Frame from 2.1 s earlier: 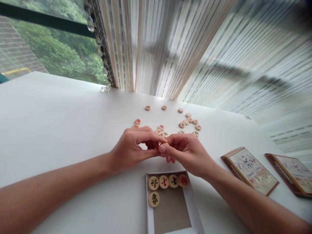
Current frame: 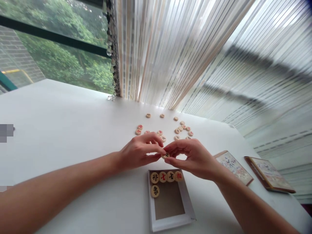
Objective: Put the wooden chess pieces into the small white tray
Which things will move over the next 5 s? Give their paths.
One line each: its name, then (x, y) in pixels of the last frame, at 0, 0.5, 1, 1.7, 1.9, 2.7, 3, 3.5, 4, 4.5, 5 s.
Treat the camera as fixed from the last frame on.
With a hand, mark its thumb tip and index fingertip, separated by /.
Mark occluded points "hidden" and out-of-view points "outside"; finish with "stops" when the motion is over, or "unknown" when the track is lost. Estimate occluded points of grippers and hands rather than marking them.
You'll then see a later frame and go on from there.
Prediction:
round wooden chess piece with black character: (166, 155) (171, 164) (166, 185) (158, 191) stops
left hand: (163, 155)/(165, 156) (167, 166)/(169, 167) (155, 146)/(166, 147) (156, 148)/(166, 150) (156, 148)/(166, 150) (155, 148)/(166, 150) (153, 143)/(162, 143) (151, 133)/(156, 132) stops
right hand: (164, 163)/(162, 156) (167, 174)/(166, 164) (167, 191)/(165, 183) (159, 195)/(158, 190) (158, 196)/(157, 189) (161, 196)/(159, 188) (176, 169)/(175, 166) (194, 129)/(192, 127) (188, 119)/(188, 119) (185, 124)/(187, 127) (187, 124)/(188, 128)

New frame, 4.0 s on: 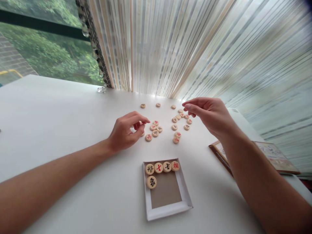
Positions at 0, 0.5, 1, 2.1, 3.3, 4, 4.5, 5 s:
round wooden chess piece with red horse character: (153, 127) (153, 127) (153, 127) (153, 127) (152, 128) (162, 138) (163, 147) (163, 143)
left hand: (143, 125)/(149, 124) (143, 125)/(149, 125) (142, 125)/(149, 125) (143, 123)/(148, 123) (135, 116)/(138, 113) (150, 131)/(154, 131) (163, 146)/(163, 144) (163, 148)/(162, 145)
right hand: (184, 106)/(183, 106) (180, 111)/(183, 115) (182, 111)/(184, 116) (186, 110)/(187, 114) (151, 128)/(155, 130) (160, 141)/(163, 138) (162, 150)/(161, 145) (165, 148)/(163, 144)

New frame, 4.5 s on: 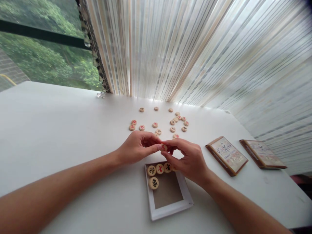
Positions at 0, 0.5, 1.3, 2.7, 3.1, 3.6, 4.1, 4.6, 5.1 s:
left hand: (164, 148)/(164, 146) (164, 149)/(163, 146) (164, 151)/(165, 146) (167, 147)/(168, 141) (167, 149)/(169, 140) (166, 154)/(170, 142) (165, 153)/(171, 143) (166, 157)/(172, 150) (167, 156)/(172, 149)
right hand: (164, 151)/(162, 146) (166, 149)/(164, 146) (165, 147)/(164, 146) (167, 147)/(166, 142) (167, 147)/(165, 140) (165, 151)/(164, 142) (163, 154)/(165, 144) (163, 156)/(169, 152) (164, 160)/(170, 150)

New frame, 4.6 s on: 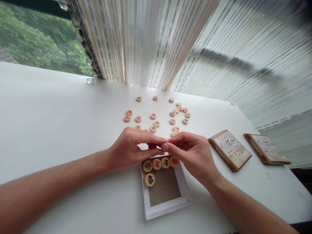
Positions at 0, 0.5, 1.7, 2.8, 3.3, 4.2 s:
left hand: (163, 152)/(171, 145) (164, 152)/(171, 143) (163, 149)/(169, 141) (162, 146)/(164, 139) (163, 148)/(166, 143) (164, 155)/(170, 147)
right hand: (160, 151)/(166, 146) (160, 157)/(168, 145) (165, 145)/(164, 142) (163, 148)/(165, 137) (164, 145)/(163, 144) (163, 144)/(165, 155)

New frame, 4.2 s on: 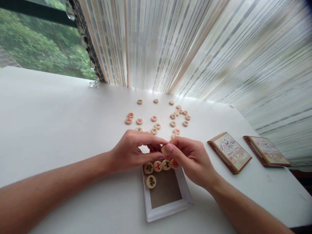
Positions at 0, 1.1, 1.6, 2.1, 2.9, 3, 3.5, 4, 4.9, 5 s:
round wooden chess piece with red horse character: (165, 150) (166, 150) (165, 148) (169, 157) (161, 184) (161, 183) (160, 180) stops
left hand: (165, 157)/(171, 149) (165, 156)/(170, 149) (160, 149)/(166, 148) (152, 143)/(162, 143) (150, 142)/(159, 146) (150, 142)/(159, 146) (151, 142)/(158, 146) (149, 138)/(157, 141) (131, 112)/(136, 112) (131, 113)/(136, 112)
right hand: (164, 146)/(166, 157) (163, 149)/(167, 159) (163, 154)/(162, 147) (168, 161)/(169, 159) (163, 186)/(166, 194) (163, 184)/(165, 193) (161, 182)/(163, 190) (164, 181)/(164, 185) (188, 107)/(189, 111) (188, 110)/(189, 114)

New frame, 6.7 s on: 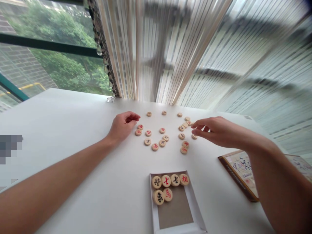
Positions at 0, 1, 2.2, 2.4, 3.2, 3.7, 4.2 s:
round wooden chess piece with red character: (184, 150) (182, 149) (164, 140) (162, 139) (163, 140) (163, 138) (166, 143)
left hand: (137, 122)/(140, 119) (137, 122)/(140, 119) (164, 148)/(162, 141) (164, 145)/(162, 139) (164, 142)/(165, 138) (164, 144)/(165, 133) (164, 151)/(171, 141)
right hand: (192, 131)/(191, 134) (185, 151)/(183, 152) (161, 141)/(165, 146) (161, 139)/(162, 147) (160, 140)/(162, 144) (161, 142)/(160, 142) (158, 147)/(164, 149)

